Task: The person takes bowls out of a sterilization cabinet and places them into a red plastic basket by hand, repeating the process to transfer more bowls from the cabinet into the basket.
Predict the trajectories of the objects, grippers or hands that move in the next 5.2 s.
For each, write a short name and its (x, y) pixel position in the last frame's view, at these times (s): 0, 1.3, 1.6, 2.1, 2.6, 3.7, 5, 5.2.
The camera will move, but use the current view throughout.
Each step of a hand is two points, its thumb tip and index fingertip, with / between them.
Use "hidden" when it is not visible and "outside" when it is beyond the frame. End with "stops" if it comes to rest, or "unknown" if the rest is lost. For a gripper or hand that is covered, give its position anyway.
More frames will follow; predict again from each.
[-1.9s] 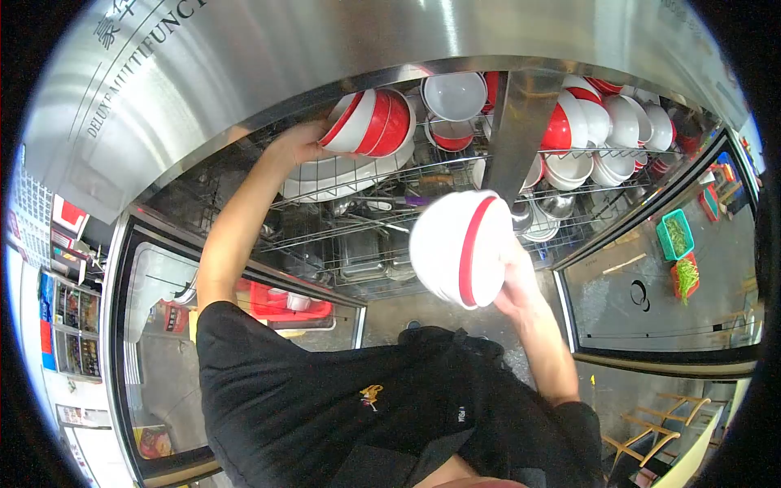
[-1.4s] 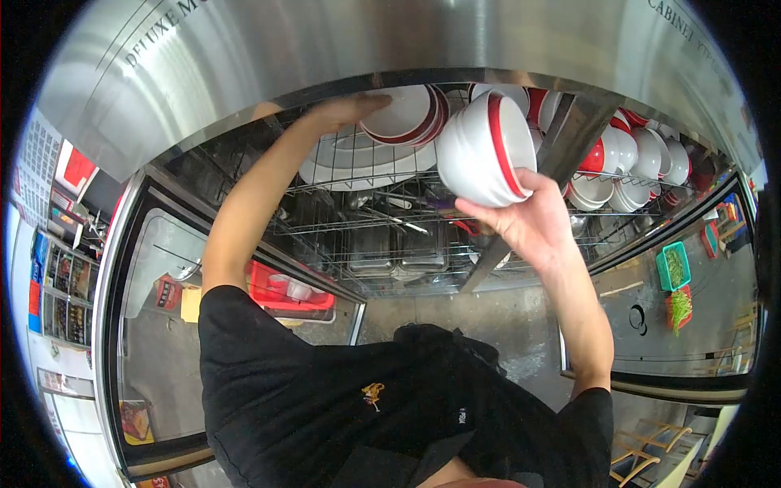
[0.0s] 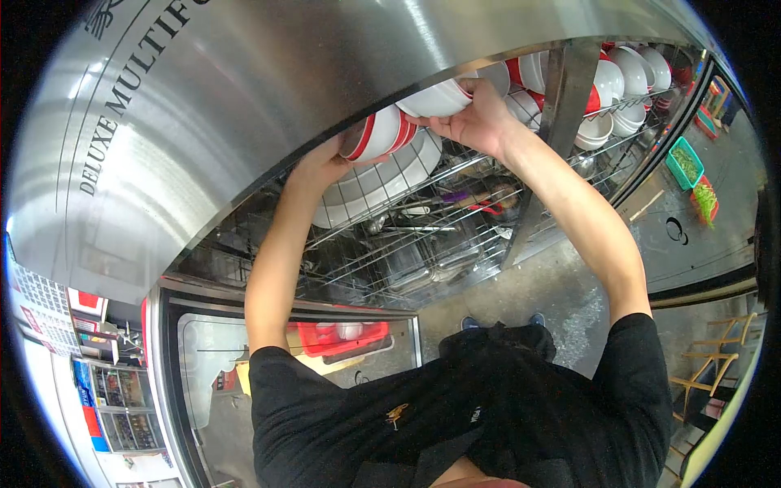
stack of white bowls with one red band: (436, 99) (423, 109) (428, 112) (462, 117) (469, 151) (528, 310) outside outside
tall stack of red and white bowls: (377, 134) (360, 144) (352, 144) (352, 159) (349, 168) (459, 356) outside outside
left hand: (351, 115)/(367, 114) (334, 135)/(356, 131) (332, 143)/(360, 138) (332, 161)/(358, 157) (337, 177)/(355, 168) (446, 354)/(440, 335) outside outside
right hand: (453, 86)/(421, 90) (448, 100)/(410, 106) (455, 106)/(419, 111) (489, 135)/(461, 129) (511, 179)/(473, 162) (524, 283)/(493, 298) outside outside

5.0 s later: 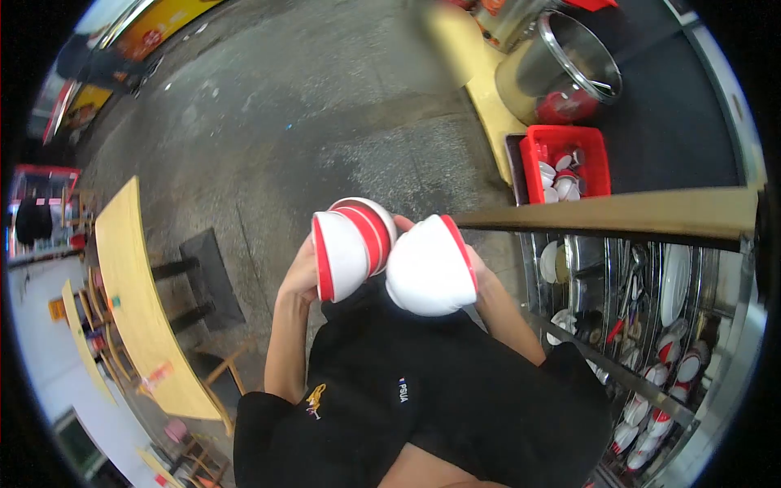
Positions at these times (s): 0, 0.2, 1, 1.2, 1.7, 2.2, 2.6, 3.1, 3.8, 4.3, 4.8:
stack of white bowls with one red band: (431, 266) (437, 206) (525, 189) (553, 153) (575, 156) (554, 151) stops
tall stack of red and white bowls: (353, 248) (352, 176) (532, 49) (549, 47) (600, 81) (624, 109) (616, 121) (602, 138) (602, 151) (592, 158) (585, 157)
left hand: (353, 249)/(348, 219) (339, 172)/(343, 160) (518, 49)/(514, 72) (534, 57)/(533, 71) (581, 86)/(576, 94) (608, 110)/(597, 118) (598, 124)/(590, 129) (586, 144)/(575, 147) (588, 150)/(581, 145) (585, 151)/(580, 145) (578, 155)/(570, 147)
right hand: (436, 239)/(399, 222) (445, 190)/(407, 166) (527, 191)/(526, 193) (556, 155)/(552, 162) (578, 160)/(573, 164) (558, 156)/(551, 160) (562, 155)/(551, 162) (599, 159)/(587, 160) (596, 162)/(590, 157) (578, 161)/(578, 166) (574, 161)/(573, 167)

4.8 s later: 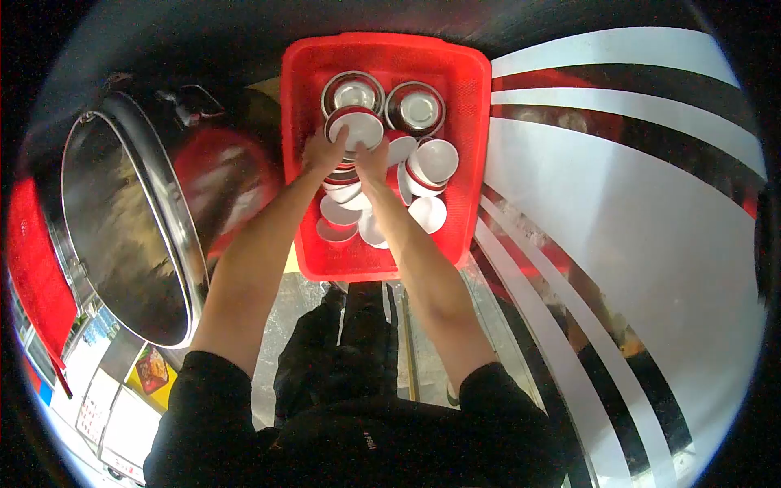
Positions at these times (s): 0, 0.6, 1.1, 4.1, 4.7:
tall stack of red and white bowls: (354, 135) (335, 152) (317, 203) hidden hidden
left hand: (346, 129)/(326, 125) (344, 300)/(322, 270) (243, 369)/(234, 358) unknown
right hand: (359, 143)/(373, 136) (360, 147)/(378, 142) (377, 312)/(388, 299) (589, 392)/(584, 389) (583, 351)/(578, 347)

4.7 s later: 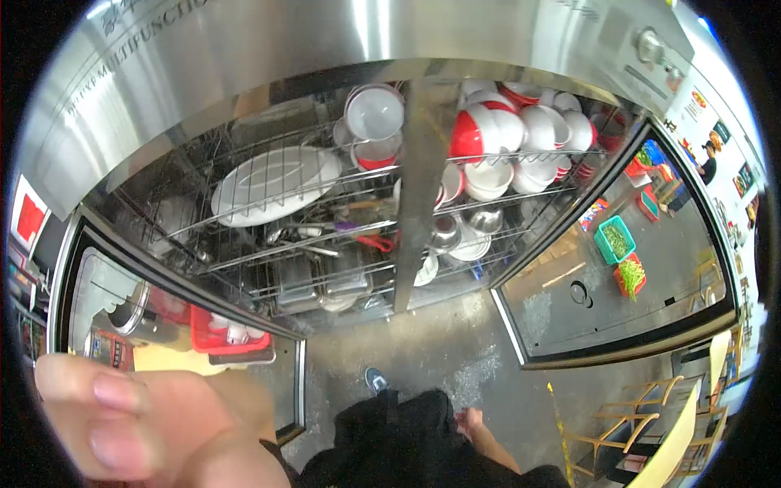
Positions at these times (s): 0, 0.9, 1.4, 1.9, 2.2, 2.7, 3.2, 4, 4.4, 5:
small stack of red and white bowls: (373, 112) (373, 112) (364, 118) (275, 155) (277, 269) (322, 344) (365, 344) (360, 351) (370, 343) (449, 318)
left hand: (172, 487)/(121, 450) (386, 98)/(373, 90) (341, 113)/(330, 112) (265, 156)/(265, 155) (273, 259)/(261, 242) (292, 333)/(294, 323) (273, 348)/(285, 340) (346, 347)/(343, 323) (353, 339)/(344, 318) (392, 261)/(387, 250)
right hand: (466, 407)/(461, 408) (496, 354)/(491, 353) (485, 323)/(482, 326) (365, 253)/(351, 227) (330, 264)/(327, 218) (355, 340)/(344, 318) (385, 348)/(377, 323) (376, 381)/(371, 335) (382, 344)/(385, 327) (459, 324)/(456, 309)

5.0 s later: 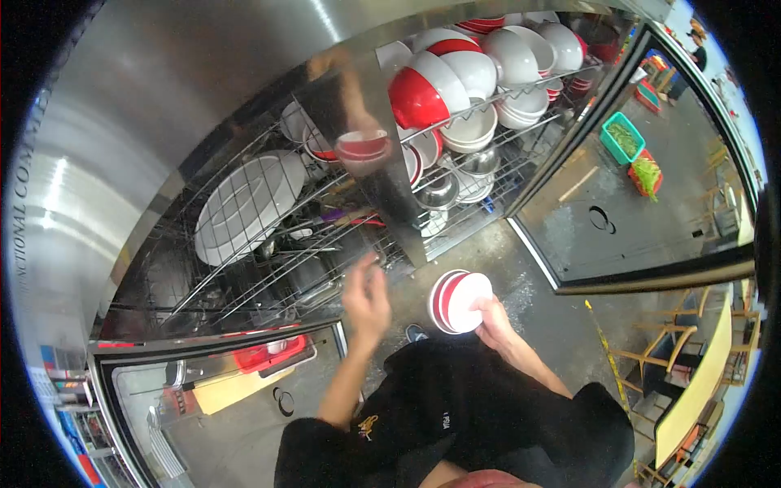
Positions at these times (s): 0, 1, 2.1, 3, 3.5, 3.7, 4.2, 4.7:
small stack of red and white bowls: (460, 301) (497, 278) (454, 299) (407, 301) (361, 452) outside outside outside
small stack of white bowls with one red bowl: (320, 142) (327, 150) (301, 216) (367, 386) outside outside outside outside
left hand: (379, 271)/(372, 258) (319, 163)/(309, 150) (291, 230)/(305, 224) (368, 397)/(356, 380) outside outside outside outside
right hand: (472, 306)/(466, 287) (509, 288)/(505, 269) (466, 303)/(458, 285) (417, 296)/(404, 291) (367, 449)/(359, 446) outside outside outside

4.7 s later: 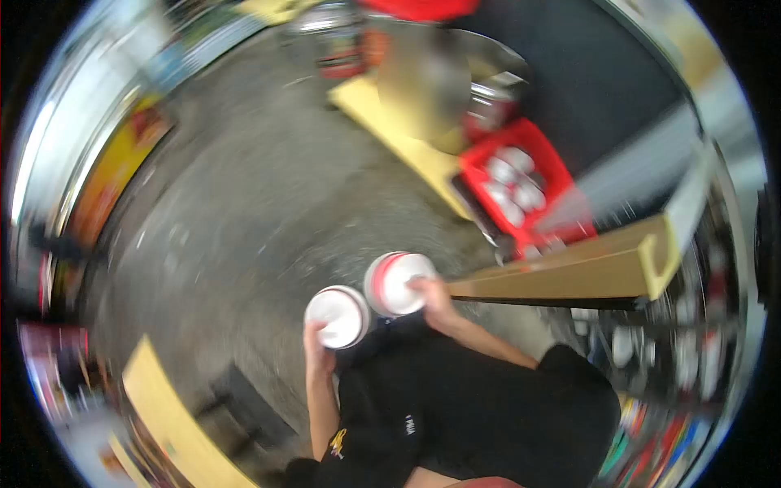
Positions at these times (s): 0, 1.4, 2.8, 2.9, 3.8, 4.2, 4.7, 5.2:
small stack of red and white bowls: (400, 283) (524, 193) (540, 159) stops
small stack of white bowls with one red bowl: (337, 317) (463, 135) (492, 142) (491, 141) (522, 155) (562, 166) stops
left hand: (323, 324)/(327, 306) (454, 127)/(456, 132) (483, 134)/(480, 139) (483, 133)/(479, 138) (519, 152)/(509, 145) (447, 152)/(434, 148) (383, 169)/(366, 173) (374, 165)/(357, 170)
right hand: (414, 286)/(408, 281) (531, 183)/(536, 190) (540, 159)/(552, 155) (539, 159)/(552, 154) (523, 157)/(521, 162) (560, 175)/(570, 167) (551, 174)/(554, 167) (546, 176)/(559, 166)

